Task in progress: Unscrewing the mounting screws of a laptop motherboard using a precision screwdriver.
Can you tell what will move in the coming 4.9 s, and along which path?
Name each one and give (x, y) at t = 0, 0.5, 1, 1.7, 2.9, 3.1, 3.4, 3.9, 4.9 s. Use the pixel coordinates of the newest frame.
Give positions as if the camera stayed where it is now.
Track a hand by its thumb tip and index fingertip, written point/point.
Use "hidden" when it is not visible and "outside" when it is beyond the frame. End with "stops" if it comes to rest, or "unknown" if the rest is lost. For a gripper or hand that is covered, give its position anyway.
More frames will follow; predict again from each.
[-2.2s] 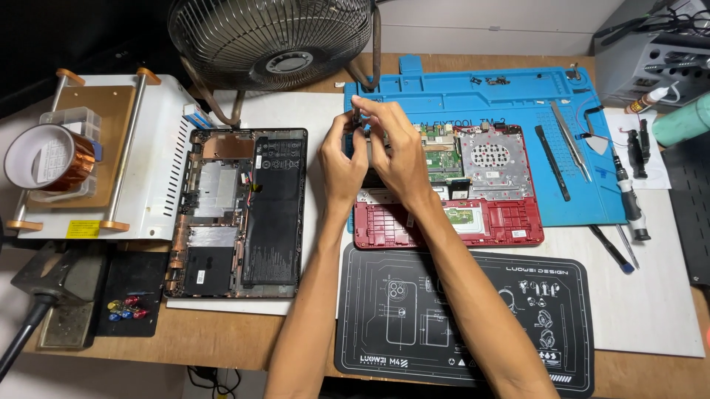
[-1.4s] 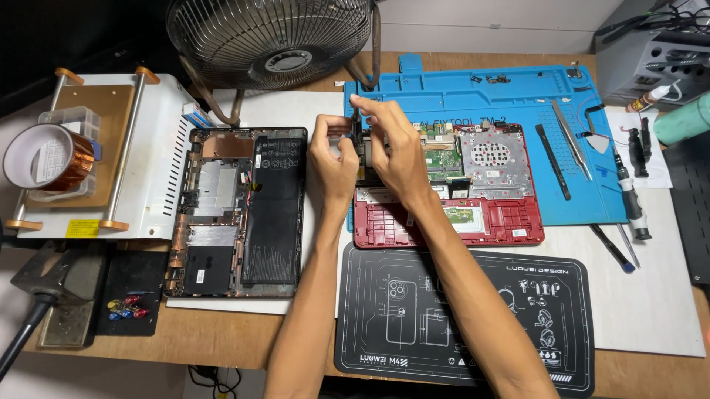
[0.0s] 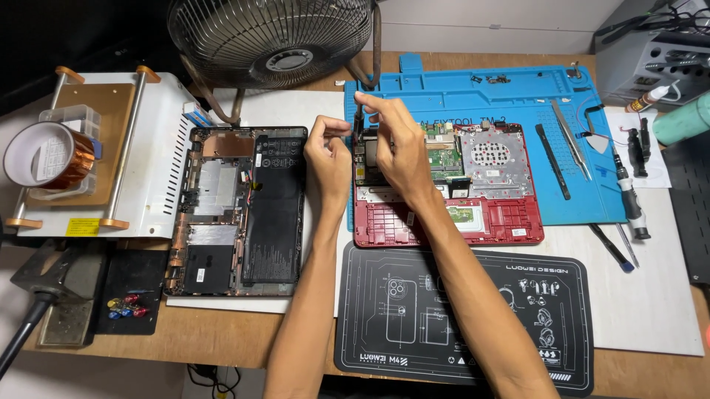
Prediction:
black precision screwdriver with silver cap: (358, 117) (357, 119) (357, 119) (356, 120) (355, 122) (356, 122) (355, 119) (354, 118) (333, 115)
left hand: (332, 143)/(349, 129) (345, 148)/(356, 107) (344, 147)/(363, 114) (342, 147)/(354, 108) (339, 146)/(356, 124) (337, 143)/(348, 127) (356, 132)/(361, 118) (360, 129)/(358, 117) (351, 118)/(346, 104)
right hand: (387, 121)/(356, 94) (384, 120)/(354, 97) (384, 122)/(353, 98) (383, 123)/(352, 98) (382, 125)/(350, 103) (382, 125)/(349, 101) (379, 125)/(350, 102) (377, 125)/(349, 100) (379, 133)/(371, 104)

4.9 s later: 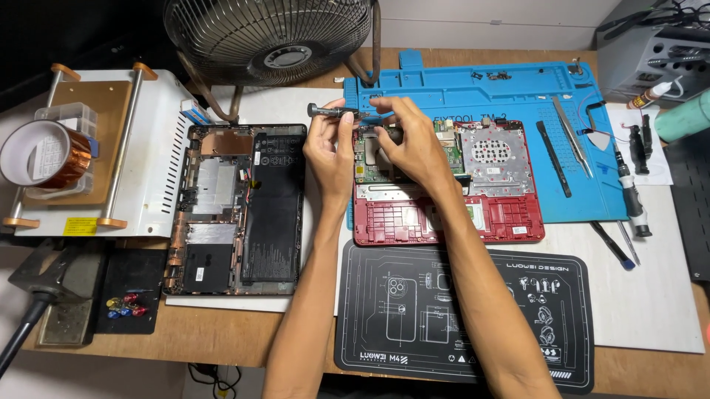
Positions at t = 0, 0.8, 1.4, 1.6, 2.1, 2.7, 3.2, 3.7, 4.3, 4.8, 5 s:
right hand: (379, 130)/(371, 101) (389, 113)/(386, 109) (422, 103)/(421, 98) (422, 104)/(421, 100) (456, 108)/(438, 89) (435, 118)/(423, 96) (430, 116)/(413, 96) (443, 111)/(431, 95) stops

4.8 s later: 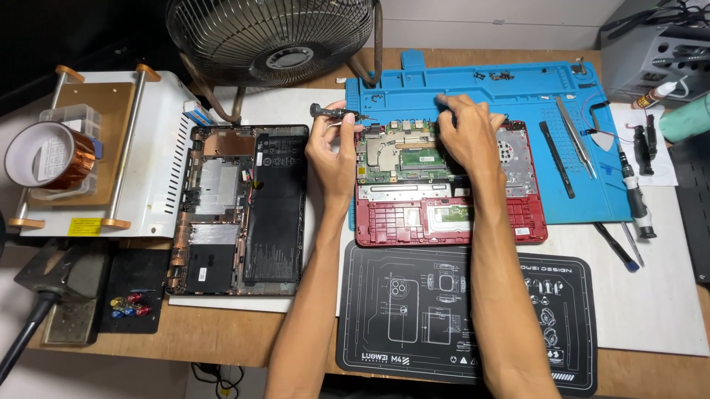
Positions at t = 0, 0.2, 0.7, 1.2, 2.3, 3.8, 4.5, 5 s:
right hand: (446, 114)/(437, 101) (445, 115)/(436, 98) (455, 113)/(441, 91) (444, 114)/(433, 96) (425, 112)/(422, 105) stops

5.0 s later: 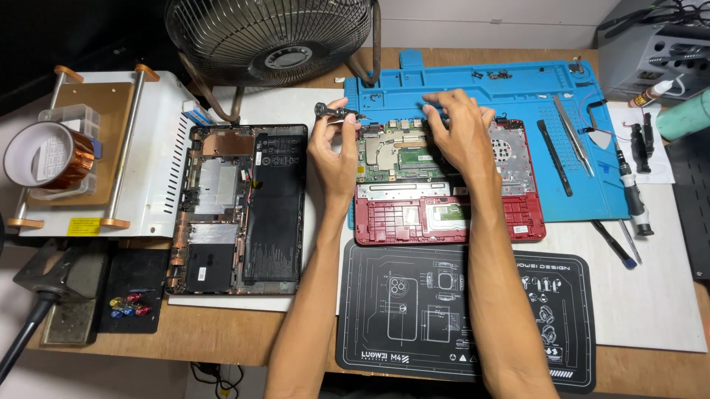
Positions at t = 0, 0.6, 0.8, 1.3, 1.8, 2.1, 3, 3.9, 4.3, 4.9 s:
black precision screwdriver with silver cap: (336, 112) (338, 113) (337, 113) (336, 114) (328, 112) (329, 109) (345, 110) (365, 116) (360, 116) (358, 115)
flat black pry tool: (555, 157) (555, 157) (555, 157) (555, 157) (555, 157) (555, 157) (555, 157) (546, 131) (560, 125) (567, 101)
left hand: (350, 116)/(347, 100) (351, 117)/(348, 98) (351, 117)/(347, 99) (349, 117)/(345, 101) (340, 115)/(336, 103) (341, 116)/(340, 105) (344, 115)/(351, 97) (364, 123)/(371, 108) (360, 123)/(366, 109) (358, 123)/(363, 110)
right hand: (426, 109)/(422, 100) (425, 110)/(422, 100) (425, 110)/(422, 100) (425, 111)/(421, 101) (424, 111)/(420, 101) (425, 110)/(420, 101) (425, 110)/(420, 100) (548, 139)/(555, 126) (555, 136)/(556, 123) (573, 94)/(565, 99)

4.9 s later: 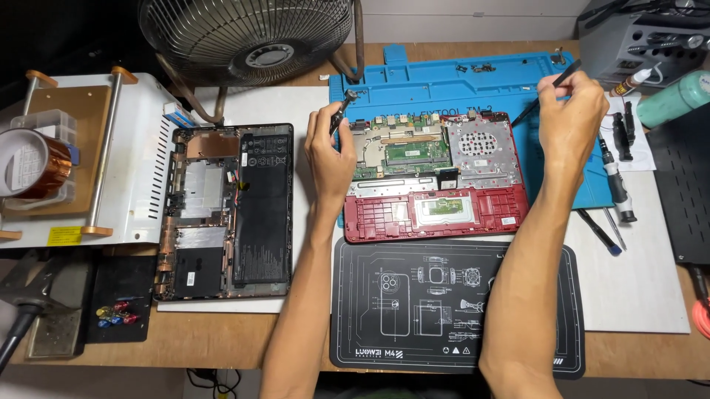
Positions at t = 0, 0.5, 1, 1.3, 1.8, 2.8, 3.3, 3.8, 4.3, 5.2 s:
black precision screwdriver with silver cap: (339, 113) (333, 120) (346, 139) stops
flat black pry tool: (546, 93) (520, 74) (494, 74) (457, 70) (399, 104) (385, 120) (379, 127) stops
left hand: (340, 121)/(345, 108) (337, 124)/(340, 125) (344, 125)/(347, 129) (338, 137)/(346, 129) (342, 135)/(344, 130) (346, 132)/(343, 129) stops
right hand: (553, 86)/(545, 90) (537, 52)/(521, 71) (531, 48)/(488, 66) (466, 83)/(468, 67) (418, 118)/(409, 120) (395, 129)/(389, 120) (391, 135)/(382, 124) (392, 141)/(383, 134) stops

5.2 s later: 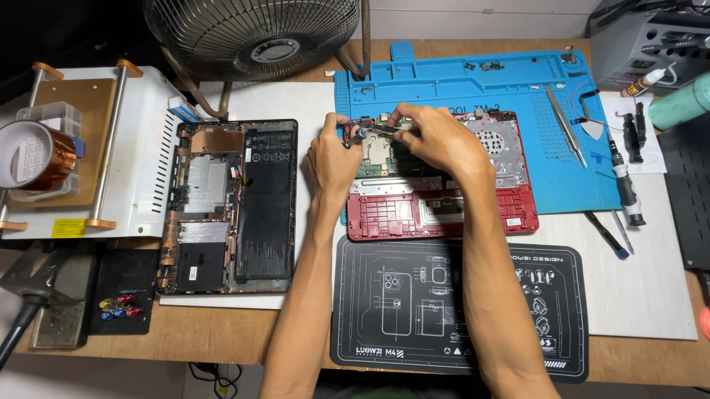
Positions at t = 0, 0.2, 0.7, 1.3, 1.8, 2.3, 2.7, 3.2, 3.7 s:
left hand: (353, 128)/(347, 125) (353, 129)/(347, 125) (353, 128)/(347, 125) (353, 129)/(346, 125) (352, 129)/(346, 124) (353, 128)/(346, 124) (352, 129)/(346, 125) (354, 129)/(347, 123) (354, 144)/(348, 123)

